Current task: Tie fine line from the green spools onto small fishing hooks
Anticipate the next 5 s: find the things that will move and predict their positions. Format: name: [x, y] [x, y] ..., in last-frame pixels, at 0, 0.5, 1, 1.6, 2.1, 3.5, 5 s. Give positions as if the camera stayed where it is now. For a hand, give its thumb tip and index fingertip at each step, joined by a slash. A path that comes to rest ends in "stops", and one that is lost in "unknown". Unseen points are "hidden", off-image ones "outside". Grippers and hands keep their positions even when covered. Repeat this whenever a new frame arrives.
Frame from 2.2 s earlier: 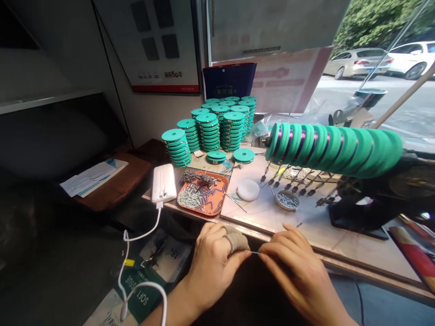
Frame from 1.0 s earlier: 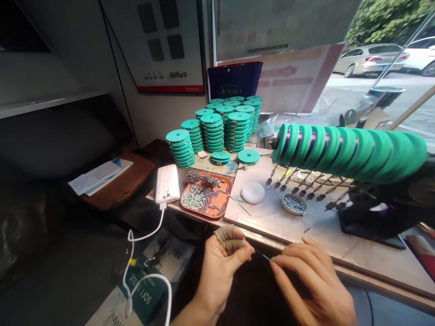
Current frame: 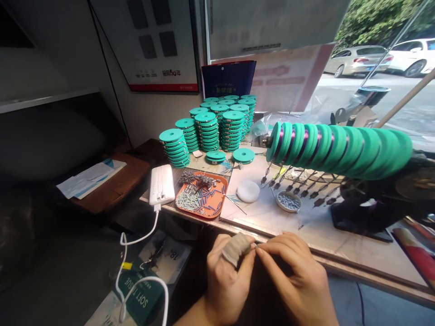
fine fishing line: [257, 244] [249, 226] [246, 225] [265, 229] [270, 228] [272, 229] [313, 236]
small metal hook: [254, 245] hidden hidden hidden hidden hidden [311, 238]
left hand: [252, 248]/[255, 240] [239, 251]/[244, 228] [235, 247]/[240, 221] [225, 247]/[240, 221] [224, 244]/[239, 220] [231, 248]/[243, 221] [317, 237]/[303, 227]
right hand: [263, 250]/[261, 257] [252, 222]/[254, 233] [251, 223]/[252, 233] [294, 230]/[286, 236] [306, 233]/[296, 234] [306, 236]/[297, 238] [320, 235]/[314, 241]

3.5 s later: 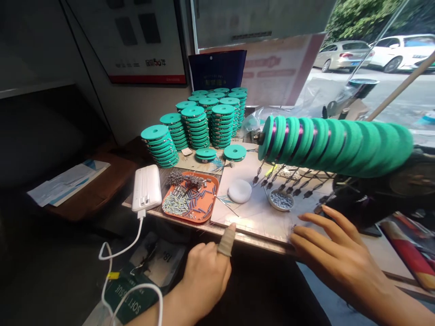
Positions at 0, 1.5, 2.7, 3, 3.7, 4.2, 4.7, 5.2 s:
fine fishing line: [265, 235] [309, 247] [307, 246] [303, 244] [301, 246] [303, 246] [299, 247] [332, 256]
small metal hook: hidden [307, 249] [303, 250] [299, 249] [298, 260] [302, 257] [302, 258] hidden
left hand: [222, 257]/[235, 228] [315, 249]/[298, 235] [308, 246]/[304, 258] [308, 250]/[306, 260] [301, 260]/[295, 246] [316, 262]/[309, 270] [312, 265]/[306, 273] [324, 274]/[316, 266]
right hand: [301, 241]/[292, 244] [317, 245]/[311, 253] [324, 250]/[315, 240] [313, 254]/[300, 252] [308, 251]/[301, 257] [308, 253]/[305, 261] [303, 254]/[297, 256] [367, 257]/[358, 256]

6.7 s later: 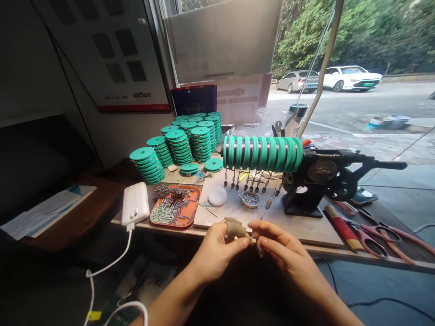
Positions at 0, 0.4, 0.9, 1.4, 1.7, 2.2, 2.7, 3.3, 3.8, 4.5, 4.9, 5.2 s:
fine fishing line: [257, 228] [258, 226] [265, 233] [255, 233] [261, 239] [264, 250] [243, 222] [270, 240] [280, 246] [253, 232] [248, 212] [263, 246]
small metal hook: [253, 240] [255, 239] [262, 243] [253, 240] [261, 245] hidden hidden hidden hidden hidden hidden hidden
left hand: [257, 239]/[256, 243] [257, 240]/[262, 242] [259, 242]/[266, 248] [256, 238]/[259, 240] [268, 249]/[270, 252] [262, 246]/[261, 250] [249, 231]/[253, 235] [262, 243]/[260, 245] [279, 256]/[273, 257] [259, 236]/[257, 242] [254, 240]/[268, 238] [261, 245]/[256, 248]
right hand: [258, 237]/[252, 226] [261, 237]/[258, 231] [266, 234]/[264, 234] [260, 231]/[257, 232] [269, 242]/[260, 233] [273, 263]/[262, 265] [247, 221]/[251, 231] [273, 236]/[269, 237] [278, 267]/[277, 277] [251, 223]/[258, 235] [249, 210]/[252, 218] [274, 249]/[264, 250]

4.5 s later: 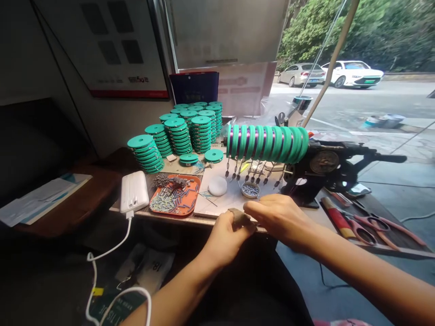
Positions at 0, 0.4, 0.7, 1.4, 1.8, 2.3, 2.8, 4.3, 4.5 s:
fine fishing line: [252, 220] [248, 201] [263, 232] [244, 222] [249, 225] [240, 227] [250, 225] [250, 243] [237, 211]
left hand: [258, 224]/[256, 230] [254, 227]/[267, 225] [261, 231]/[255, 235] [242, 228]/[250, 223] [248, 227]/[246, 230] [242, 227]/[246, 225] [247, 224]/[240, 225] [243, 232]/[250, 235] [238, 233]/[248, 227]
right hand: [251, 212]/[257, 223] [249, 199]/[252, 207] [274, 235]/[263, 236] [242, 221]/[244, 232] [249, 217]/[243, 220] [241, 236]/[238, 247] [252, 230]/[244, 229] [252, 267]/[249, 277] [229, 211]/[237, 222]

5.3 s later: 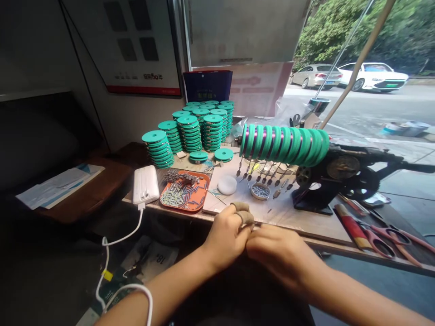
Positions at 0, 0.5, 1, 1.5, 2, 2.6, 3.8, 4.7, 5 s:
fine fishing line: [254, 227] [260, 226] [264, 228] [244, 204] [265, 227] [253, 216] [274, 233] [290, 231] [285, 232]
left hand: [253, 227]/[258, 228] [257, 227]/[254, 226] [266, 233]/[262, 232] [249, 228]/[258, 226] [263, 233]/[259, 231] [251, 231]/[260, 225] [270, 240]/[265, 242] [283, 248]/[275, 247] [283, 244]/[273, 245]
right hand: [256, 244]/[252, 255] [262, 220]/[253, 218] [256, 247]/[259, 255] [239, 202]/[246, 208] [270, 252]/[257, 247] [253, 220]/[254, 228] [269, 262]/[275, 271] [291, 247]/[288, 246] [305, 250]/[289, 246]

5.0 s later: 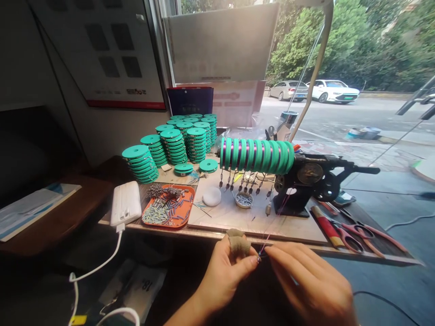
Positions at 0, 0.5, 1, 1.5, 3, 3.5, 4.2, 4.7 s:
small metal hook: [260, 258] [259, 258] [258, 257] [256, 258] [257, 254] [249, 245] hidden hidden
left hand: [263, 257]/[255, 258] [264, 260]/[256, 260] [262, 260]/[256, 261] [250, 275]/[255, 257] [260, 259]/[258, 255] [255, 240]/[249, 248] [215, 210]/[211, 215] [215, 207]/[212, 208]
right hand: [281, 261]/[266, 258] [276, 265]/[262, 259] [262, 253]/[260, 255] [260, 251]/[256, 253] [274, 239]/[271, 247] [268, 238]/[265, 245] [205, 218]/[202, 218] unknown

